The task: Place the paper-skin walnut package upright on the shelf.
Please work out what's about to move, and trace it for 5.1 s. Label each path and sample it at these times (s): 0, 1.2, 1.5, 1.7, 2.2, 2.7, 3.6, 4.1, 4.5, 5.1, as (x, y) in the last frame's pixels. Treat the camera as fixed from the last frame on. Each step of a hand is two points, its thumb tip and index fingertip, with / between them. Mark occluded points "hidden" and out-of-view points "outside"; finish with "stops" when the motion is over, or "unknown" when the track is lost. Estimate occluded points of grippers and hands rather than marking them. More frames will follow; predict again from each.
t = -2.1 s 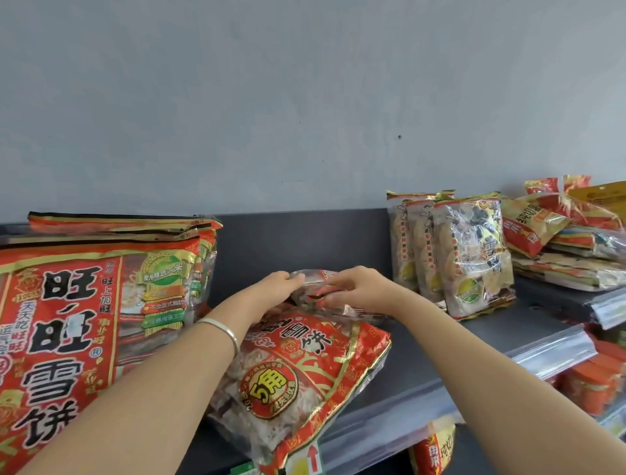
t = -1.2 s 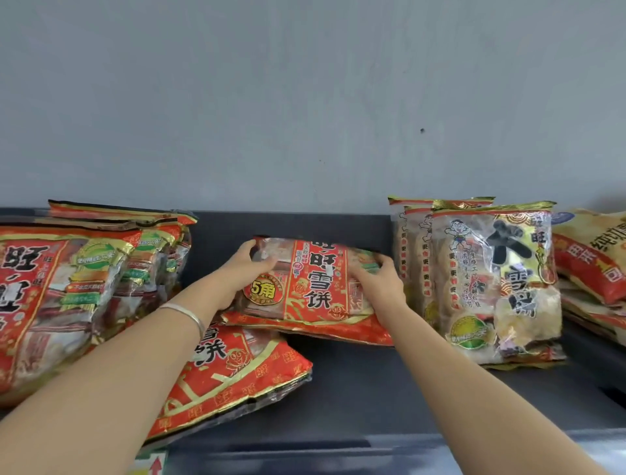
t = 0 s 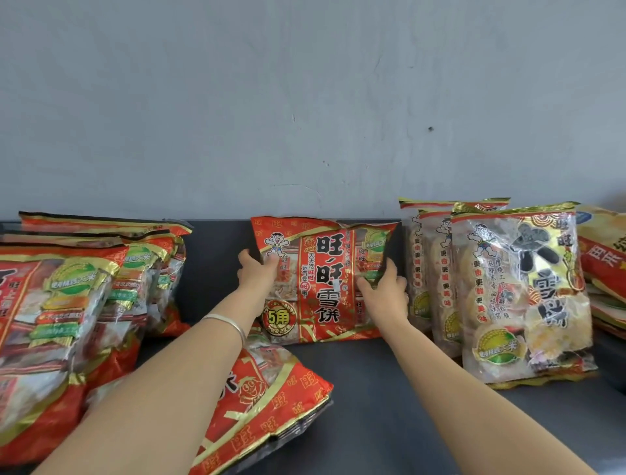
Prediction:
red Want Want rice cracker bag: (323, 281) (291, 224) stops
red Want Want rice cracker bag: (245, 402) (210, 369) (255, 349) (279, 345) (318, 322) (328, 301) (301, 303) (296, 288) stops
left hand: (271, 252)/(247, 249) (156, 327)/(155, 330) (183, 324)/(159, 311) (206, 320)/(157, 330) (256, 283)/(226, 251) (298, 284)/(266, 277) (255, 280)/(222, 263) (376, 321)/(371, 298) (523, 331)/(520, 309) outside
right hand: (361, 275)/(388, 260) (250, 284)/(215, 272) (289, 261)/(260, 242) (335, 269)/(315, 238) (360, 277)/(369, 283) (367, 267)/(373, 274) (348, 271)/(372, 263) (431, 331)/(435, 306) (586, 333)/(567, 299) outside

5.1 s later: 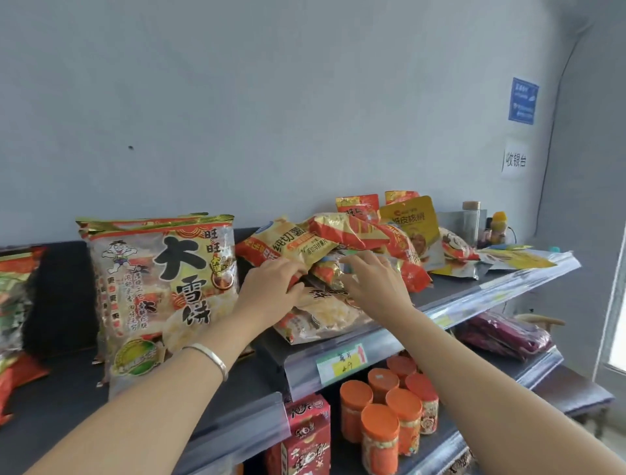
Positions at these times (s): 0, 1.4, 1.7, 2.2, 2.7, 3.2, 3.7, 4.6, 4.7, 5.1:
red Want Want rice cracker bag: (337, 269) (362, 268) (387, 244) (404, 226) (418, 222) (434, 218) (364, 225) outside outside outside
yellow and red potato chip bag: (282, 245) (282, 245) (280, 255) (282, 261) (277, 263) stops
left hand: (303, 277)/(306, 264) (336, 281)/(327, 252) (343, 267)/(325, 231) (344, 255)/(321, 244) (374, 226)/(340, 228) (375, 222)/(351, 220) (317, 225)/(286, 231) outside outside outside
right hand: (343, 273)/(341, 258) (352, 273)/(351, 250) (395, 210)/(387, 222) (427, 196)/(424, 212) (438, 209)/(427, 213) (452, 213)/(446, 215) (392, 207)/(383, 220) outside/(38, 265) outside/(25, 271) outside

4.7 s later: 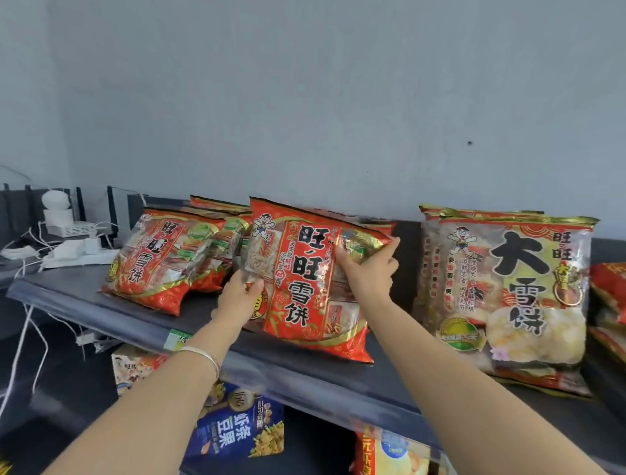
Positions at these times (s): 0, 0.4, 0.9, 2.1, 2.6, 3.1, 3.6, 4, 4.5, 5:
red Want Want rice cracker bag: (311, 279) (309, 291) (308, 287) (358, 280) stops
white large rice cracker bag: (611, 345) (611, 345) (611, 345) (611, 345) outside outside outside outside (482, 297) (495, 329)
left hand: (261, 275)/(242, 261) (298, 277)/(275, 249) (321, 278)/(320, 252) outside outside outside outside outside (462, 305)/(428, 262) (474, 349)/(452, 283)
right hand: (336, 246)/(397, 238) (334, 249)/(379, 238) (357, 263)/(386, 245) outside outside outside outside outside (540, 315)/(600, 267) (556, 339)/(593, 303)

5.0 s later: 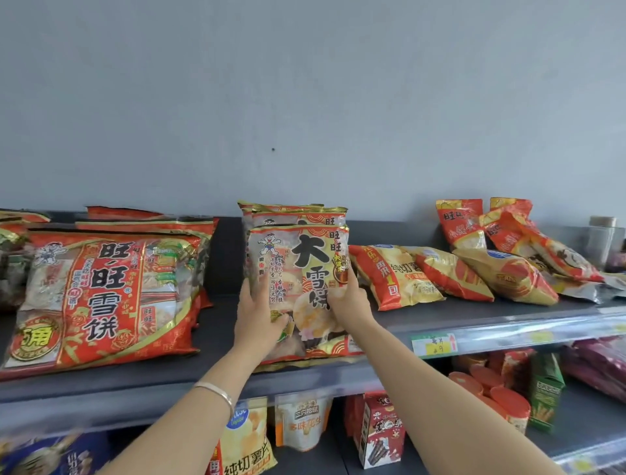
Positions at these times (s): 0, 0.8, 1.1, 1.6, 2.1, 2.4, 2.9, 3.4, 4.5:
yellow and red potato chip bag: (393, 275) (393, 275) (404, 273) (393, 276) (391, 281) (385, 273) (384, 257) (373, 249) (371, 254)
yellow and red potato chip bag: (452, 273) (452, 273) (456, 265) (472, 257) (471, 246) (465, 252) (480, 251) (493, 266) (493, 266)
yellow paper-skin walnut pouch: hidden hidden hidden (442, 278) (442, 278) (442, 278) (442, 278) (422, 276) (432, 228)
left hand: (285, 312)/(265, 265) (398, 277)/(398, 254) (419, 272)/(413, 251) (403, 260)/(379, 244) (405, 264)/(362, 247) (395, 257)/(353, 237) (395, 239)/(351, 223) (387, 229)/(355, 212) (381, 231)/(348, 217)
right hand: (331, 289)/(348, 261) (424, 276)/(422, 252) (449, 271)/(443, 247) (454, 271)/(453, 239) (448, 256)/(444, 216) (435, 253)/(435, 219) (442, 261)/(435, 227) (416, 286)/(405, 270) (437, 232)/(428, 236)

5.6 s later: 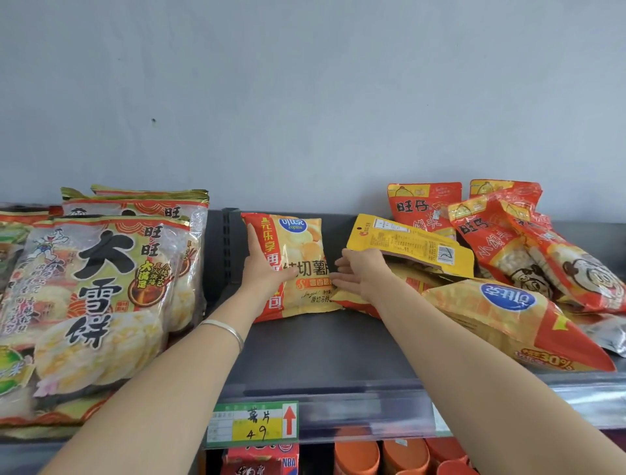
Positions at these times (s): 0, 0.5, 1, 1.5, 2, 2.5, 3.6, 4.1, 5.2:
yellow and red potato chip bag: (291, 266) (275, 253) (276, 248) (274, 246) (258, 207) stops
yellow and red potato chip bag: (514, 325) (514, 325) (514, 325) (514, 325) (514, 325) (551, 337) (511, 278) (332, 243) (282, 267)
left hand: (298, 269)/(249, 224) (275, 263)/(251, 222) (265, 261)/(246, 221) (277, 249)/(276, 229) (337, 242)/(341, 229) (521, 372)/(530, 290) (463, 256)/(427, 227) (356, 228)/(298, 225) (285, 269)/(277, 234)
right hand: (343, 255)/(338, 261) (290, 265)/(295, 250) (294, 255)/(305, 236) (301, 256)/(305, 231) (357, 244)/(351, 229) (544, 290)/(526, 294) (564, 287)/(537, 295) (373, 272)/(393, 248) (301, 256)/(307, 239)

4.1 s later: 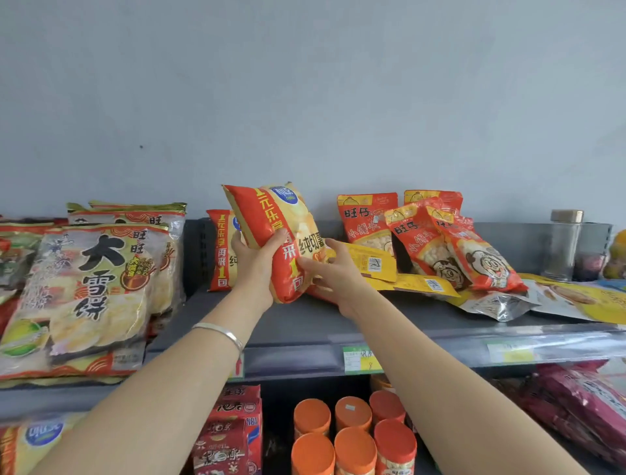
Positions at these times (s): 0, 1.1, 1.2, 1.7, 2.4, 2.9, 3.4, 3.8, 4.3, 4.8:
yellow and red potato chip bag: (276, 240) (249, 265) (245, 266) (221, 264) stops
yellow and red potato chip bag: (323, 292) (323, 292) (323, 292) (339, 289) (328, 283) (331, 281) (305, 291) (321, 271) (280, 245) (233, 239)
yellow paper-skin walnut pouch: (367, 261) (367, 261) (367, 261) (342, 256) (361, 253) (368, 245) (369, 283) stops
left hand: (283, 226)/(247, 227) (243, 263)/(237, 236) (256, 260)/(253, 237) (337, 281)/(344, 266) (329, 295)/(353, 266) (336, 295)/(335, 266) (326, 284)/(326, 254) (277, 254)/(262, 226) (290, 259)/(269, 244) (245, 255)/(222, 239)
right hand: (297, 257)/(320, 243) (255, 251)/(261, 239) (269, 250)/(273, 238) (347, 274)/(352, 251) (383, 257)/(380, 252) (385, 257)/(381, 248) (340, 310)/(330, 288) (329, 282)/(340, 266) (295, 267)/(295, 270) (246, 261)/(257, 256)

